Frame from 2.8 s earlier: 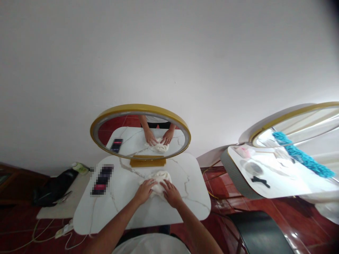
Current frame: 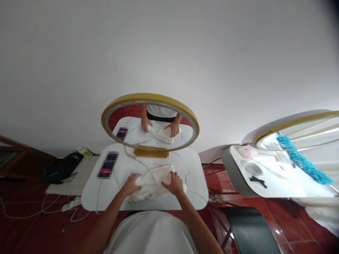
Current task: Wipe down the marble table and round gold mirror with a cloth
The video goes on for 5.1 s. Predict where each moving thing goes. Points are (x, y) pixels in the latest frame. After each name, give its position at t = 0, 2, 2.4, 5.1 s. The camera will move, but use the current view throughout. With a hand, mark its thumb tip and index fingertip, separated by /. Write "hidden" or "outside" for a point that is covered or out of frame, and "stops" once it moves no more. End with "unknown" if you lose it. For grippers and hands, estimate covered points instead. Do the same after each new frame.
white cloth: (156, 182) (164, 183) (158, 186) (160, 188)
left hand: (140, 188)/(140, 179) (123, 170)/(124, 171) (117, 175)/(115, 171) (141, 189)/(138, 191)
right hand: (166, 180)/(171, 173) (119, 193)/(122, 193) (135, 225)/(139, 220) (178, 178)/(180, 177)

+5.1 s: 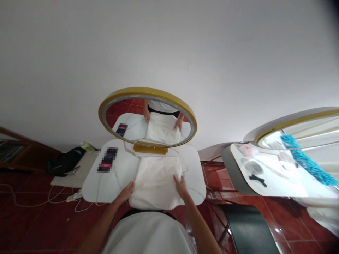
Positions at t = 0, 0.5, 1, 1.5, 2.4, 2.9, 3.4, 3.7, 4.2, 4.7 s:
white cloth: (157, 183) (158, 184) (157, 168) (155, 170) (143, 181) (140, 168) (140, 161) (139, 182) (155, 167) (159, 171)
left hand: (138, 183)/(136, 185) (134, 193)/(130, 193) (141, 170)/(138, 171) (159, 176)/(159, 174) (136, 186)/(139, 181) (134, 178)/(137, 169) (133, 170)/(137, 162) (131, 192)/(136, 181) (149, 174)/(153, 166) (153, 179)/(157, 172)
right hand: (175, 174)/(177, 173) (178, 191)/(182, 180) (169, 176)/(171, 166) (151, 193)/(150, 179) (141, 196)/(144, 180) (136, 182)/(137, 168) (136, 175)/(138, 162) (137, 202)/(139, 182) (153, 182)/(154, 166) (161, 188)/(158, 171)

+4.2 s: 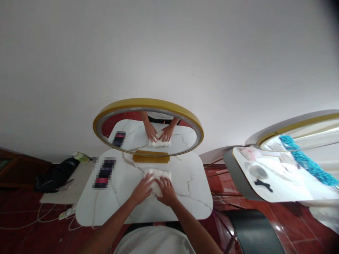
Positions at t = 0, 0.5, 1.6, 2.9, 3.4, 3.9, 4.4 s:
white cloth: (158, 180) (163, 184) (172, 181) (190, 157) (195, 159) (203, 182) (206, 196)
left hand: (152, 189)/(156, 179) (157, 195)/(160, 186) (170, 190)/(171, 184) (184, 163)/(187, 158) (191, 164)/(193, 159) (203, 191)/(203, 183) (206, 206)/(206, 195)
right hand: (157, 198)/(157, 179) (166, 204)/(162, 185) (177, 199)/(174, 183) (190, 168)/(188, 157) (197, 168)/(195, 157) (209, 195)/(205, 181) (214, 210)/(207, 193)

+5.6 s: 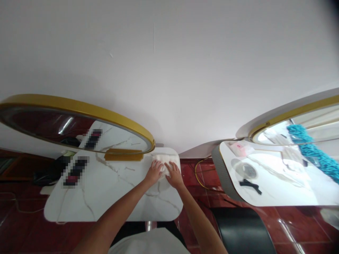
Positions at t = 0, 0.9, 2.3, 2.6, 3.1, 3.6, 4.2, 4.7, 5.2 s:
white cloth: (165, 164) (155, 203) (157, 155) (153, 163) (145, 190) (130, 203) (117, 200) (126, 171) (127, 171)
left hand: (161, 172)/(164, 165) (148, 218)/(153, 202) (150, 161)/(154, 155) (147, 170)/(152, 163) (138, 202)/(143, 193) (120, 215)/(128, 203) (108, 212)/(116, 200) (118, 180)/(124, 172) (118, 181)/(125, 172)
right hand: (168, 176)/(166, 163) (157, 224)/(155, 201) (157, 164)/(156, 153) (155, 174)/(154, 161) (148, 207)/(146, 190) (131, 220)/(133, 201) (118, 216)/(119, 198) (126, 183)/(126, 171) (126, 184)/(127, 171)

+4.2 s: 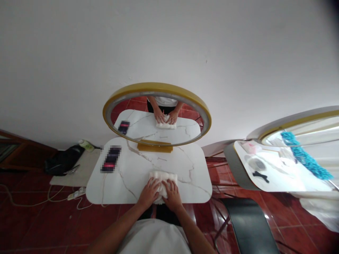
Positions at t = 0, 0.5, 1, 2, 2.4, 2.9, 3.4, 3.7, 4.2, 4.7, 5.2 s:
white cloth: (162, 183) (165, 159) (165, 159) (145, 159) (143, 175) (144, 185) (147, 159) (147, 159) (149, 184) (155, 176) (158, 158)
left hand: (156, 192)/(161, 183) (159, 167)/(163, 160) (160, 167)/(164, 160) (138, 168)/(143, 161) (137, 185)/(142, 178) (135, 193)/(142, 185) (141, 165)/(147, 159) (142, 166)/(148, 160) (140, 195)/(147, 184) (146, 187)/(152, 178) (160, 167)/(159, 162)
right hand: (165, 197)/(164, 182) (166, 170)/(165, 159) (166, 170)/(165, 159) (147, 171)/(145, 159) (145, 190)/(143, 175) (147, 200)/(144, 183) (148, 169)/(147, 157) (148, 171)/(148, 159) (151, 200)/(149, 183) (156, 192)/(155, 176) (161, 171)/(160, 159)

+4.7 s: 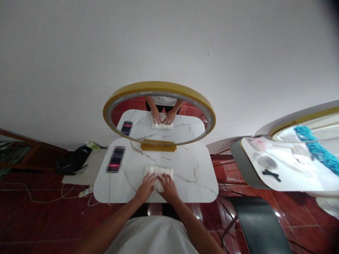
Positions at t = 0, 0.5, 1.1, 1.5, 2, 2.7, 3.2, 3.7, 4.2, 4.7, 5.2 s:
white cloth: (159, 176) (162, 158) (168, 186) (171, 176) (173, 159) (191, 155) (193, 147) (194, 164) (195, 180) (195, 147) (202, 147)
left hand: (150, 187)/(157, 178) (164, 167)/(163, 162) (162, 196)/(167, 186) (164, 186)/(169, 178) (169, 167)/(172, 161) (187, 162)/(190, 156) (188, 152)/(191, 147) (191, 172)/(194, 165) (192, 189)/(195, 180) (190, 153)/(193, 148) (198, 152)/(200, 148)
right hand: (161, 192)/(159, 176) (165, 171)/(163, 158) (173, 202)/(169, 185) (175, 191)/(172, 176) (176, 171)/(174, 159) (194, 165)/(192, 155) (194, 156)/(193, 146) (198, 176)/(195, 163) (202, 194)/(197, 179) (195, 157)/(194, 146) (203, 156)/(202, 146)

